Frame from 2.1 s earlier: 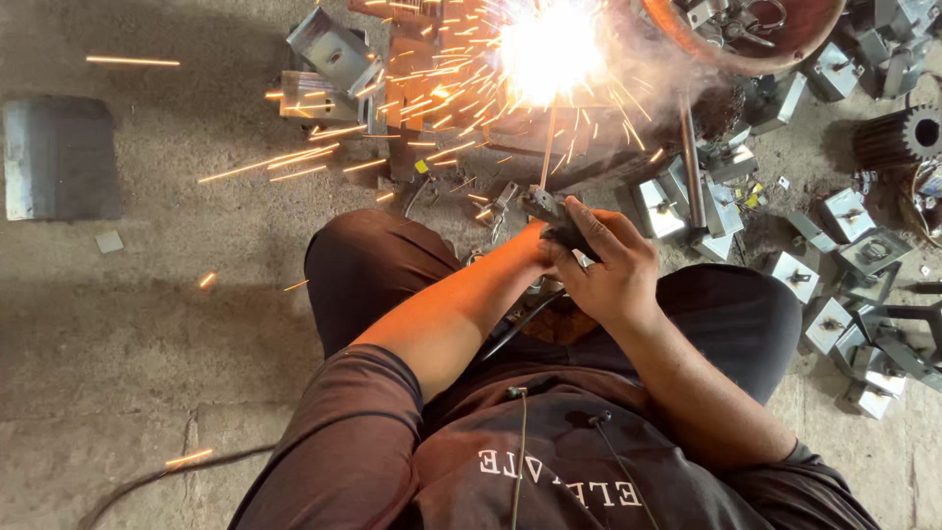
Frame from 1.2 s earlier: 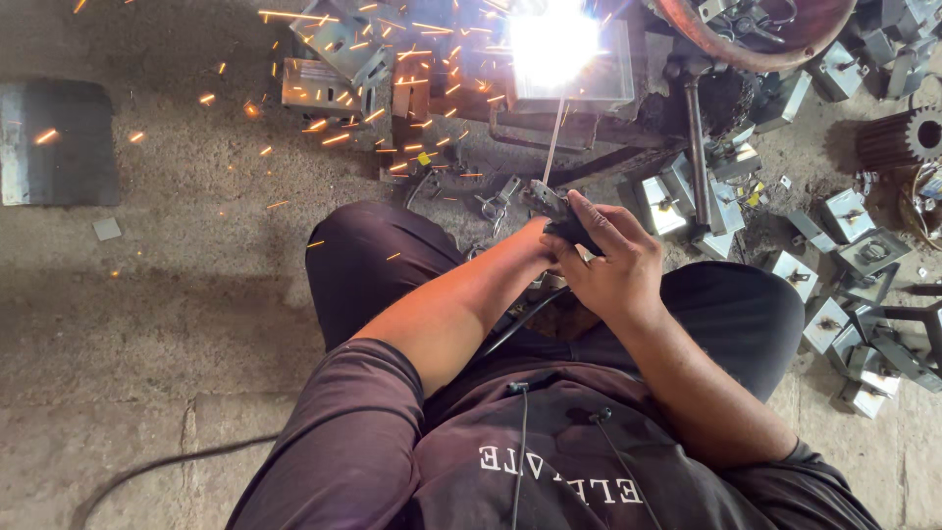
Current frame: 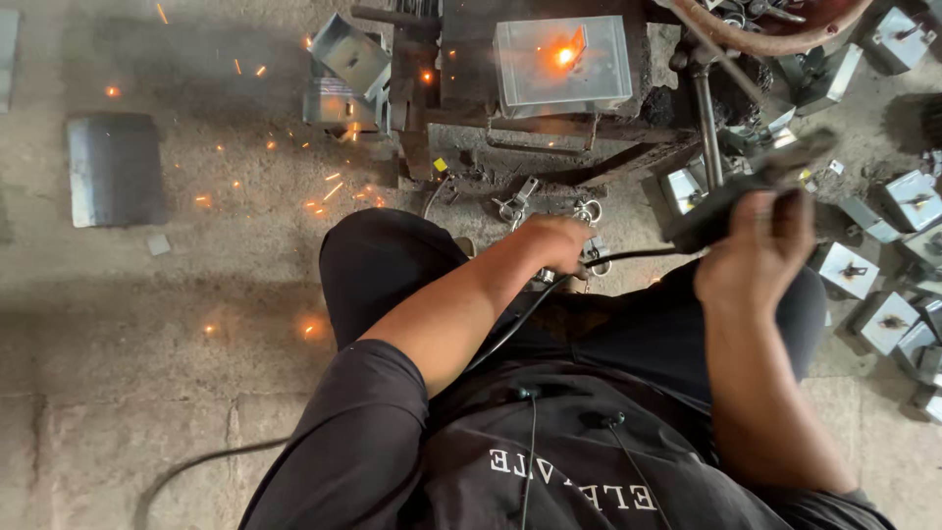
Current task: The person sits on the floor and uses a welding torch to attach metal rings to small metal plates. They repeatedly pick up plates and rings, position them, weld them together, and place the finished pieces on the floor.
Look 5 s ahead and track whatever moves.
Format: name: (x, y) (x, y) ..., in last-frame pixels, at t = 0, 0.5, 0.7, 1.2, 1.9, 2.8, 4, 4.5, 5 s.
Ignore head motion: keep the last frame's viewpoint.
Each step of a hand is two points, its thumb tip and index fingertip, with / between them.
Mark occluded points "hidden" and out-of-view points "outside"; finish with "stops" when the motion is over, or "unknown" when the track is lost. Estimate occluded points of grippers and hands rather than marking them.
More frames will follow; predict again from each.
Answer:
welding electrode holder with rod and cable: (743, 194) (828, 332) (769, 356) (745, 371) (787, 391) hidden hidden hidden hidden
folded steel plate with attached ring: (564, 63) (571, 68) (568, 81) (682, 181) hidden hidden hidden hidden hidden
folded slotted steel plate: (350, 54) (350, 54) (350, 54) (350, 54) (350, 54) (350, 54) (284, 92) (454, 108) (495, 115)
left hand: (576, 270)/(594, 230) (507, 133)/(500, 0) (495, 135)/(506, 23) (613, 198)/(668, 148) (602, 248)/(612, 212) (383, 257)/(372, 261) (275, 115)/(277, 102) (367, 105)/(366, 84) (405, 99)/(406, 72)
right hand: (765, 191)/(763, 190) (861, 333)/(826, 317) (783, 352)/(735, 350) (766, 382)/(755, 400) (831, 372)/(816, 386) (559, 180)/(572, 174) (499, 169)/(523, 128) (569, 164)/(573, 144) (540, 170)/(529, 141)

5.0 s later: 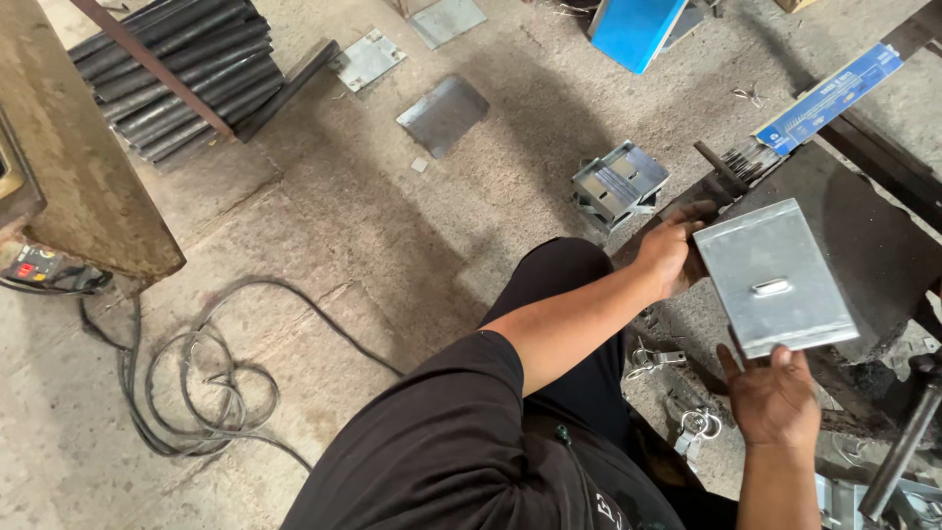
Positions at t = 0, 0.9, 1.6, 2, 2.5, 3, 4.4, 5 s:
folded slotted steel plate: (776, 280) (801, 309) (812, 299) stops
steel ring shackle with tab: hidden hidden hidden hidden outside (855, 301) (807, 281) (807, 277)
metal-handled hammer: (905, 439) (905, 439) (905, 439) (905, 439) (905, 439) (905, 439) hidden outside
left hand: (695, 224)/(711, 209) (730, 247)/(718, 237) (814, 237)/(814, 229) outside (941, 338)/outside (901, 278)/(896, 283) (837, 263)/(823, 260) (840, 264)/(832, 256)
right hand: (781, 343)/(781, 319) (770, 366)/(777, 359) (819, 370)/(846, 359) (794, 371)/(819, 357) (831, 389)/(855, 379) (855, 387)/(902, 390) outside (899, 451)/(898, 454)

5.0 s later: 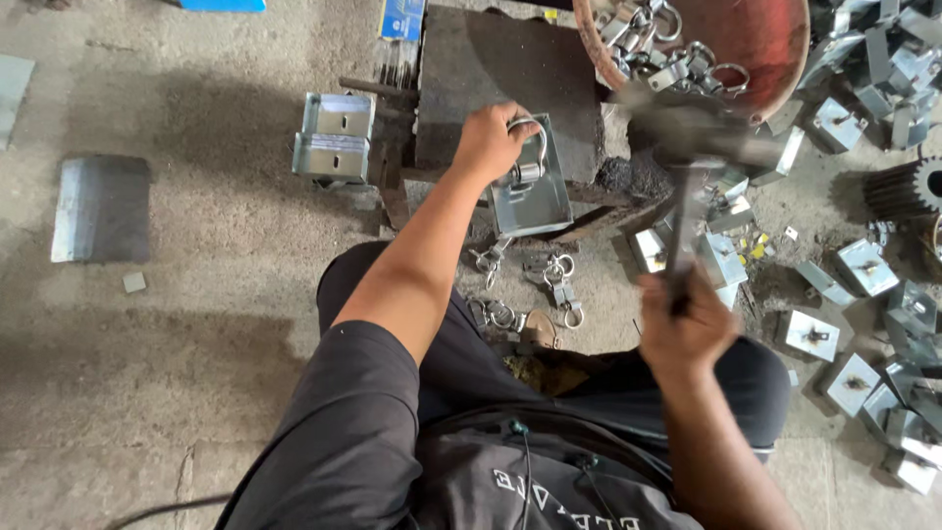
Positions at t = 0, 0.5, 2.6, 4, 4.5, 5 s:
welding electrode holder with rod and cable: hidden hidden (909, 335) (694, 259) stops
folded slotted steel plate: (528, 180) (528, 180) (552, 133) (560, 139) stops
metal-handled hammer: (687, 199) (570, 226) (648, 203) stops
left hand: (538, 126)/(529, 123) (511, 125)/(506, 117) (536, 109)/(536, 96) (525, 115)/(521, 107) (525, 115)/(521, 106) (511, 118)/(517, 108)
right hand: (655, 279)/(659, 274) (582, 277)/(592, 268) (864, 302)/(874, 298) (611, 270)/(644, 249) stops

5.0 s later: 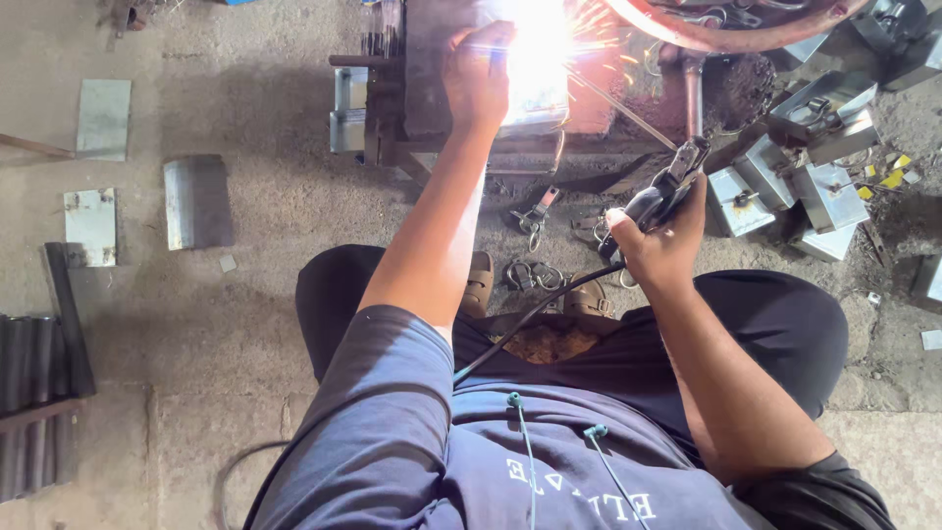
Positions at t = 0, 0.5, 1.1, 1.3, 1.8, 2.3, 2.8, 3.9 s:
welding electrode holder with rod and cable: (661, 196) (657, 196) (675, 194) (684, 187) (713, 187) (760, 194) (745, 204) (690, 184)
folded slotted steel plate: (530, 66) (530, 66) (530, 66) (530, 66) (486, 74) (502, 83) (518, 95) (515, 94)
steel ring shackle with tab: hidden hidden hidden hidden hidden (496, 43) (514, 54) hidden
small square metal washer: hidden hidden (514, 49) (514, 49) (482, 43) hidden hidden hidden
left hand: (502, 44)/(507, 30) (503, 46)/(503, 33) (481, 27)/(467, 9) (468, 67)/(429, 47) (541, 119)/(446, 91) (436, 150)/(541, 147) (478, 143)/(443, 50) (451, 166)/(440, 64)
right hand: (616, 212)/(660, 181) (611, 211)/(656, 179) (631, 201)/(694, 166) (639, 197)/(712, 156) (675, 189)/(735, 163) (731, 195)/(790, 159) (726, 197)/(762, 175) (653, 199)/(681, 165)

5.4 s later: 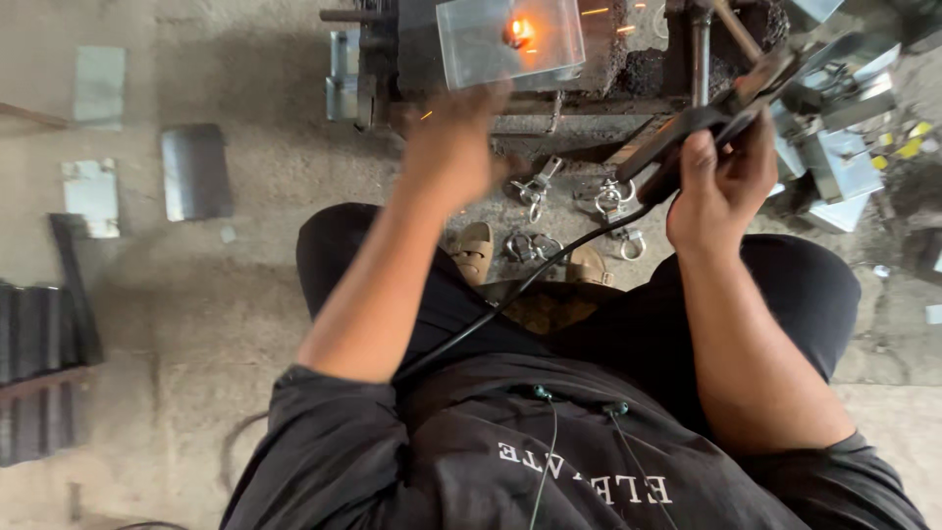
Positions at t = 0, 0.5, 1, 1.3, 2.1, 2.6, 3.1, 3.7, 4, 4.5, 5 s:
welding electrode holder with rod and cable: (714, 125) (501, 226) (484, 207) (482, 205) (486, 203) (487, 202) (478, 198) (494, 205) (480, 203) (480, 209) (713, 178)
left hand: (498, 172)/(504, 75) (588, 264)/(584, 218) (594, 256)/(593, 213) (595, 254)/(595, 213) (592, 255)/(595, 219) (592, 253)/(595, 220) (591, 255)/(596, 226) (578, 258)/(581, 234) (570, 263)/(589, 220) (576, 266)/(590, 219) (553, 241)/(558, 185)
right hand: (685, 144)/(721, 106) (487, 247)/(489, 200) (477, 227)/(471, 183) (477, 224)/(472, 180) (481, 222)/(476, 177) (486, 221)/(478, 176) (482, 218)/(474, 174) (495, 224)/(492, 180) (486, 223)/(478, 184) (489, 225)/(482, 182) (863, 160)/(813, 129)

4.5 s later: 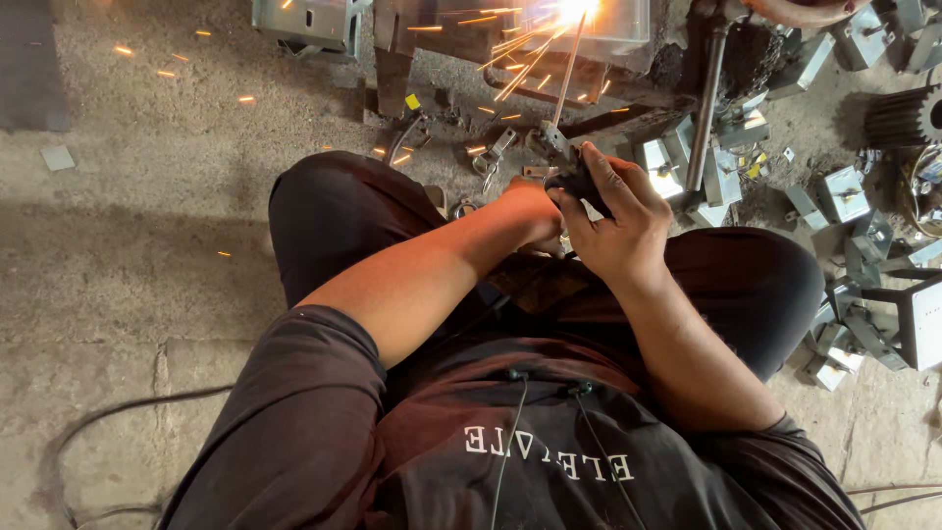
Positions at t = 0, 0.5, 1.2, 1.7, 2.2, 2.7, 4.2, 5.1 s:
welding electrode holder with rod and cable: (574, 174) (841, 202) (780, 365) (758, 374) (795, 407) stops
folded slotted steel plate: (586, 15) (586, 15) (630, 37) (837, 239) (828, 284) (828, 284) hidden hidden
folded slotted steel plate: (303, 16) (303, 16) hidden hidden hidden hidden (297, 106) (560, 114)
left hand: (565, 246)/(580, 203) (574, 219)/(579, 164) (585, 90)/outside (840, 272)/(933, 220) (591, 213)/(600, 177) (352, 154)/(345, 140) (304, 130)/(297, 126) (535, 162)/(542, 142)
right hand: (559, 192)/(589, 145) (869, 208)/(825, 175) (744, 357)/(717, 370) (716, 373)/(705, 386) (763, 388)/(748, 397) (716, 298)/(719, 303) (478, 134)/(501, 100) (737, 197)/(744, 188)

